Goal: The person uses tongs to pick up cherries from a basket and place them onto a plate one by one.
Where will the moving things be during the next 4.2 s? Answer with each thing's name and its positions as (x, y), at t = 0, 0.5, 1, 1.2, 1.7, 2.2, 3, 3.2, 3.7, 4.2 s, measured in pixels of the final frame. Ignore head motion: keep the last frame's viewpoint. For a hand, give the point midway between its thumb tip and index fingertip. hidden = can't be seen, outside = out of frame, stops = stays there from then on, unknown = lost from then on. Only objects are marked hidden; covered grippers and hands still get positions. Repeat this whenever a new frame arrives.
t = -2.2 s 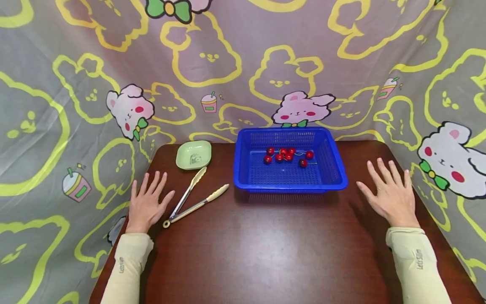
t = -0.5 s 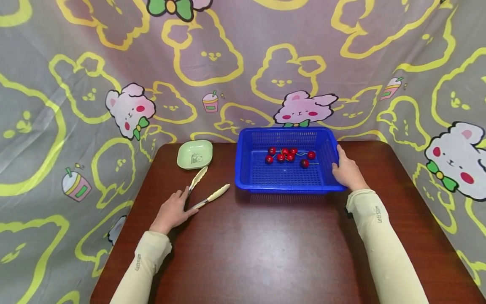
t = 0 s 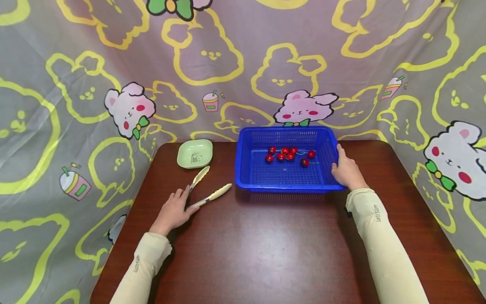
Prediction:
metal tongs with cream tips: (196, 196) (191, 187) (196, 173) (204, 169) (228, 157) (247, 155) (253, 157) stops
left hand: (192, 196) (185, 188) (191, 173) (199, 168) (224, 157) (243, 155) (250, 157) stops

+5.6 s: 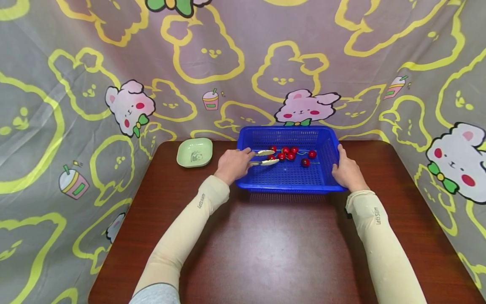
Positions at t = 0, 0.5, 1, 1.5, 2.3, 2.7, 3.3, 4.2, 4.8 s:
metal tongs with cream tips: (254, 159) (254, 158) (254, 156) (248, 153) (227, 147) (210, 143) (189, 146) (175, 153) (174, 155)
red cherry: (272, 157) (273, 156) (273, 151) (269, 147) (250, 136) (231, 131) (209, 132) (192, 140) (188, 145)
left hand: (253, 160) (253, 159) (252, 156) (245, 154) (224, 147) (205, 145) (187, 146) (173, 153) (170, 156)

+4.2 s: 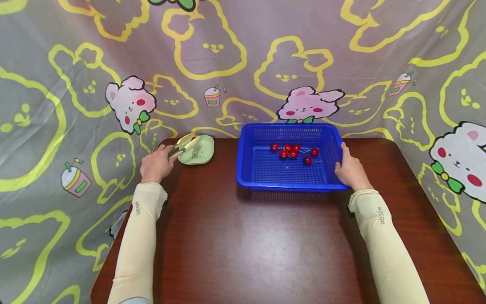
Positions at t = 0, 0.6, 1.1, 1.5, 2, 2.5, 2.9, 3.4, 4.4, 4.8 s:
metal tongs with cream tips: (176, 150) (175, 153) (175, 153) (181, 149) (204, 143) (230, 146) (247, 150) (259, 154) (261, 155) (262, 156)
left hand: (174, 151) (171, 154) (171, 155) (178, 149) (201, 144) (228, 146) (244, 150) (256, 154) (261, 156) (262, 157)

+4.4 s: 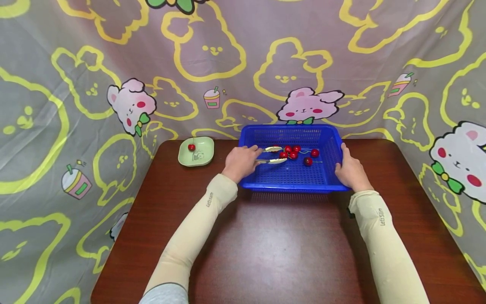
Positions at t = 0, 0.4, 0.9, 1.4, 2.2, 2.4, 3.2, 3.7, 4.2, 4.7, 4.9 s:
metal tongs with cream tips: (261, 156) (263, 157) (263, 159) (264, 157) (263, 156) (260, 156) (248, 153) (238, 151) (228, 150) (216, 148) (209, 149)
red cherry: (283, 155) (283, 155) (285, 156) (287, 153) (289, 149) (288, 147) (278, 140) (267, 136) (257, 134) (242, 131) (234, 131)
left hand: (261, 157) (262, 158) (264, 159) (264, 157) (261, 158) (258, 157) (247, 155) (236, 153) (227, 152) (213, 151) (206, 151)

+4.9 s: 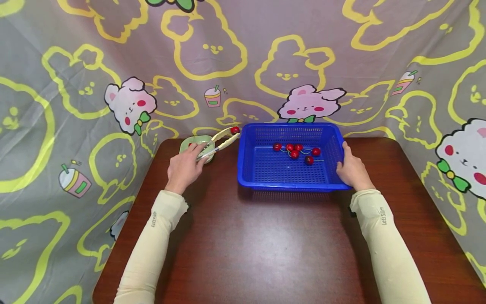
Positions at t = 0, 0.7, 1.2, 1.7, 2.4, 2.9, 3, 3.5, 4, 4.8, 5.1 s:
metal tongs with cream tips: (210, 148) (189, 151) (184, 153) (182, 154) (182, 154) (182, 153) (183, 152) (194, 148) (210, 147) (247, 152) (257, 156)
red cherry: (235, 130) (211, 133) (203, 137) (200, 141) stops
left hand: (207, 150) (187, 153) (181, 156) (178, 156) (178, 157) (178, 155) (179, 154) (191, 148) (207, 146) (248, 152) (258, 156)

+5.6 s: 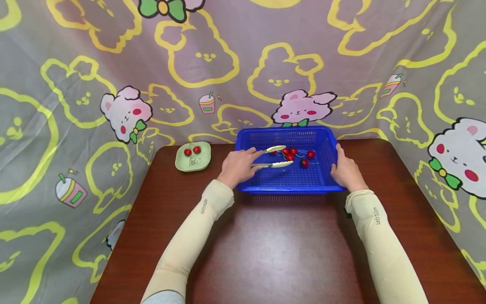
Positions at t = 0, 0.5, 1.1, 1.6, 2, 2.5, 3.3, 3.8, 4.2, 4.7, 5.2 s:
metal tongs with cream tips: (262, 160) (267, 159) (269, 158) (270, 160) (270, 161) (270, 159) (265, 154) (263, 154) (261, 153) (255, 152) (247, 151)
red cherry: (289, 157) (289, 157) (289, 157) (290, 158) (290, 159) (293, 154) (291, 148) (290, 146) (287, 145) (283, 142) (275, 138)
left hand: (263, 160) (267, 158) (269, 158) (270, 161) (270, 162) (270, 160) (265, 157) (263, 156) (260, 156) (255, 154) (248, 153)

